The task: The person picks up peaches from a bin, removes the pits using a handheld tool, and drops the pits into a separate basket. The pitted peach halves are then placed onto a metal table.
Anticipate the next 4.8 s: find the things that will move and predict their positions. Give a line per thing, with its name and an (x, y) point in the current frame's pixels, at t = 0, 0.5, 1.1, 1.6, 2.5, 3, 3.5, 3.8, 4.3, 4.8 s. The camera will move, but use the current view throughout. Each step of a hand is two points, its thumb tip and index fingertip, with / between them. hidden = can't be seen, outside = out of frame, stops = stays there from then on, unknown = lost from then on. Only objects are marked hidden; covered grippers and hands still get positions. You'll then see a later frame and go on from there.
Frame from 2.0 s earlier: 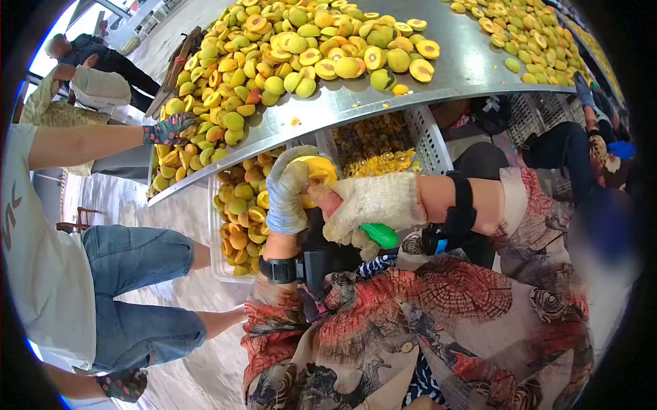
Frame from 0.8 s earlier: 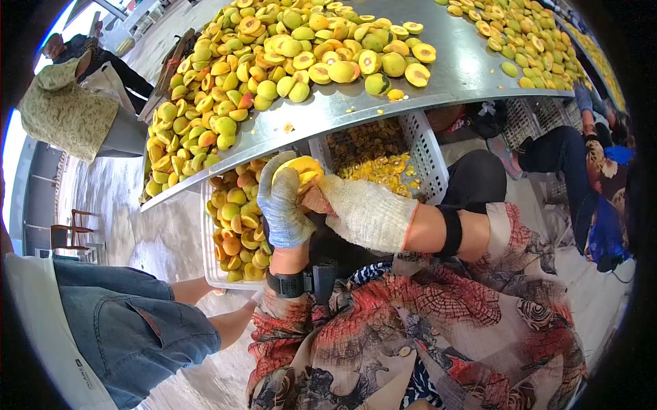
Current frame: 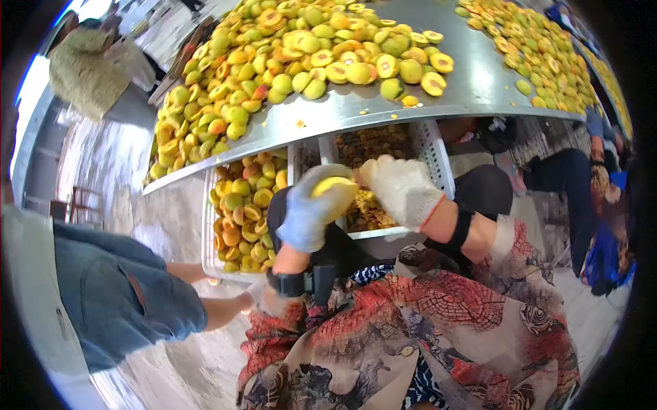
green-handled pitting tool: (361, 177) (386, 172) (373, 181) (354, 160) (356, 118) (374, 106) (392, 119) (384, 111) (361, 141) (354, 152)
yellow peach half: (334, 190) (246, 205) hidden hidden hidden hidden hidden hidden hidden hidden
small yellow peach half: hidden hidden hidden hidden hidden (319, 109) (363, 114) (350, 118) (352, 123) (358, 127)
left hand: (346, 188)/(348, 175) (235, 187)/(241, 183) (278, 267)/(274, 259) (276, 253)/(270, 248) (253, 103)/(252, 105) (319, 122)/(314, 99) (347, 103)/(352, 96) (317, 98)/(339, 98) (330, 106)/(342, 105) (342, 113)/(350, 112)
right hand: (373, 184)/(373, 176) (402, 182)/(401, 166) (385, 188)/(383, 175) (361, 163)/(370, 152) (357, 133)/(359, 113) (359, 97)/(363, 104) (373, 111)/(376, 113) (375, 132)/(386, 119) (371, 157)/(367, 141) (358, 164)/(359, 151)

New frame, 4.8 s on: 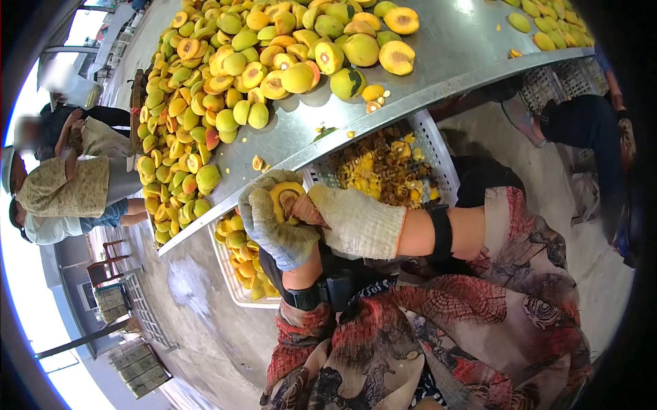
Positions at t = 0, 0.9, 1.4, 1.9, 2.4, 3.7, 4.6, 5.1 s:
green-handled pitting tool: (305, 209) (304, 227) (298, 234) (345, 198) hidden (304, 194) (318, 187) (316, 193)
small yellow peach half: (287, 201) (295, 204) (280, 204) (216, 246) hidden hidden hidden hidden
yellow-green peach half: (208, 176) (208, 176) (208, 176) (208, 176) (208, 176) (197, 173) (253, 189) (273, 195)
left hand: (260, 197)/(273, 182) (281, 191)/(288, 187) (240, 184)/(266, 176) (220, 239)/(212, 236) (321, 233)/(315, 219) (177, 182)/(186, 162) (218, 191)/(235, 162) (224, 199)/(256, 166)
right hand: (313, 223)/(311, 205) (316, 255)/(308, 232) (322, 274)/(315, 254) (365, 195)/(365, 189) (343, 217)/(341, 212) (310, 221)/(319, 195) (332, 210)/(333, 193) (329, 223)/(328, 195)

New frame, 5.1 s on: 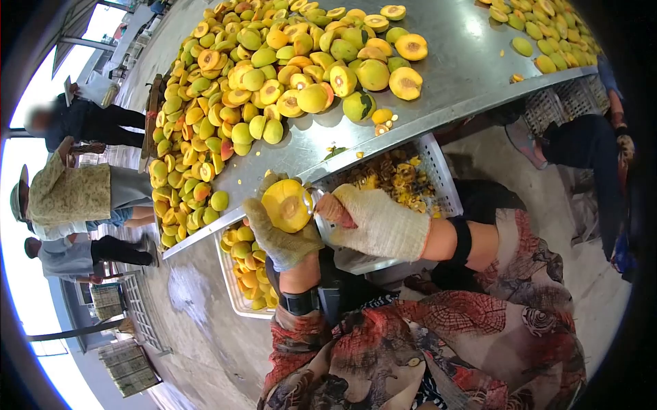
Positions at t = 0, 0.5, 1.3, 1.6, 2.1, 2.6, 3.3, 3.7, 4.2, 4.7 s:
green-handled pitting tool: (326, 206) (320, 217) (322, 244) (323, 246) (330, 251) (346, 265) (343, 267) (333, 241) (346, 235) (320, 213)
yellow-green peach half: (286, 206) (302, 211) (305, 221) (301, 223) (303, 224) (308, 220) (301, 231) (256, 240) hidden hidden
left hand: (241, 206)/(272, 178) (268, 214)/(289, 184) (288, 234)/(296, 201) (294, 227)/(303, 203) (306, 226)/(315, 207) (308, 218)/(320, 206) (276, 231)/(308, 206) (225, 235)/(246, 213) (217, 216)/(198, 209) (227, 198)/(221, 190)
right hand: (336, 235)/(337, 209) (329, 233)/(329, 217) (334, 271)/(331, 247) (330, 273)/(329, 243) (333, 281)/(339, 261) (329, 294)/(332, 274) (331, 292)/(331, 288) (347, 244)/(351, 233) (355, 239)/(360, 230) (327, 238)/(334, 213)

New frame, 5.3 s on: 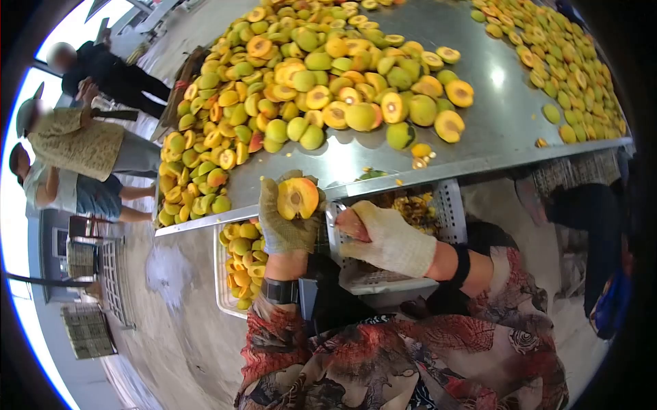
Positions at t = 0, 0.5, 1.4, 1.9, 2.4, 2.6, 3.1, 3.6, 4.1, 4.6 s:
green-handled pitting tool: (347, 222) (355, 221) (355, 239) (356, 259) (371, 278) (379, 280) (347, 253) (379, 283) (346, 255) (348, 261)
green peach half with orange flesh: (297, 198) (346, 211) (352, 215) (341, 228) (346, 229) (344, 228) (353, 234) (356, 246) (341, 235) (342, 251)
left hand: (261, 181)/(297, 175) (318, 197)/(338, 184) (341, 204)/(352, 199) (352, 225)/(357, 218) (360, 239)/(362, 229) (359, 235)/(363, 227) (354, 219)/(361, 221) (354, 235)/(364, 235) (331, 218)/(341, 214) (345, 228)/(351, 229)
right hand: (347, 249)/(353, 221) (362, 239)/(363, 217) (356, 262)/(349, 237) (354, 278)/(359, 259) (353, 295)/(355, 280) (362, 303)/(360, 291) (354, 274)/(354, 258) (369, 307)/(366, 296) (359, 257)/(362, 248) (367, 257)/(367, 249)

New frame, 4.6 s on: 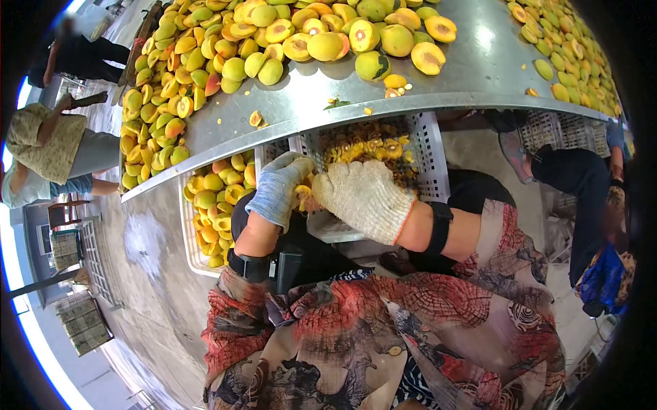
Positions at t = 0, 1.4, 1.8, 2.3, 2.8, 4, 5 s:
green-handled pitting tool: (311, 203) (337, 181) (337, 194) (344, 128) (327, 147) (319, 178) (321, 197)
large yellow peach half: (298, 47) hidden (303, 73) (309, 120) (301, 147) (314, 163) (323, 162)
left hand: (306, 164)/(313, 165) (303, 47)/(301, 37) (306, 82)/(297, 56) (311, 105)/(301, 93) (260, 125)/(291, 113) (283, 145)/(308, 128) (318, 155)/(327, 143)
right hand: (332, 198)/(333, 188) (344, 183)/(359, 179) (355, 201)/(357, 184) (323, 163)/(338, 134) (326, 174)/(335, 141) (328, 196)/(329, 178) (324, 224)/(330, 202)

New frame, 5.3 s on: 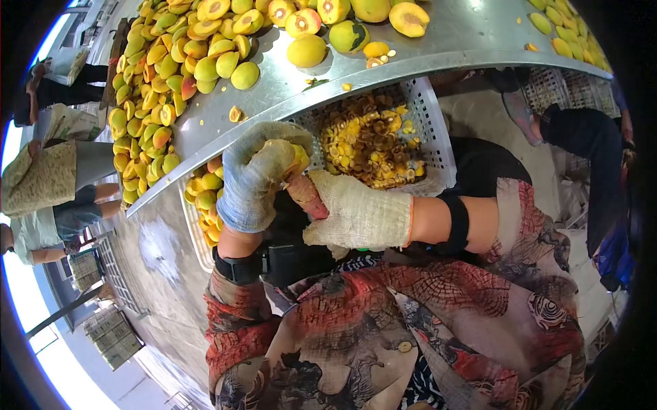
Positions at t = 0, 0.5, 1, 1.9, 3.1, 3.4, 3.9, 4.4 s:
green-handled pitting tool: (306, 196) (307, 200) (326, 222) (285, 221) (300, 157) (302, 141) (298, 156) (302, 131)
large yellow peach half: (294, 160) (301, 162) (289, 178) (286, 173) hidden hidden hidden hidden
green-skinned peach half: (244, 75) (244, 75) (244, 75) (244, 75) (244, 75) (244, 75) (238, 80) (231, 87)
left hand: (283, 150)/(300, 134) (303, 151)/(311, 155) (285, 158)/(306, 157) (249, 149)/(281, 143) (174, 218)/(182, 215) (208, 88)/(197, 86) (252, 69)/(226, 56) (212, 83)/(219, 69)
right hand: (311, 235)/(314, 211) (307, 231)/(313, 207) (312, 257)/(317, 242) (308, 255)/(303, 230) (302, 194)/(311, 166) (303, 173)/(309, 145) (293, 186)/(315, 156) (295, 168)/(314, 148)

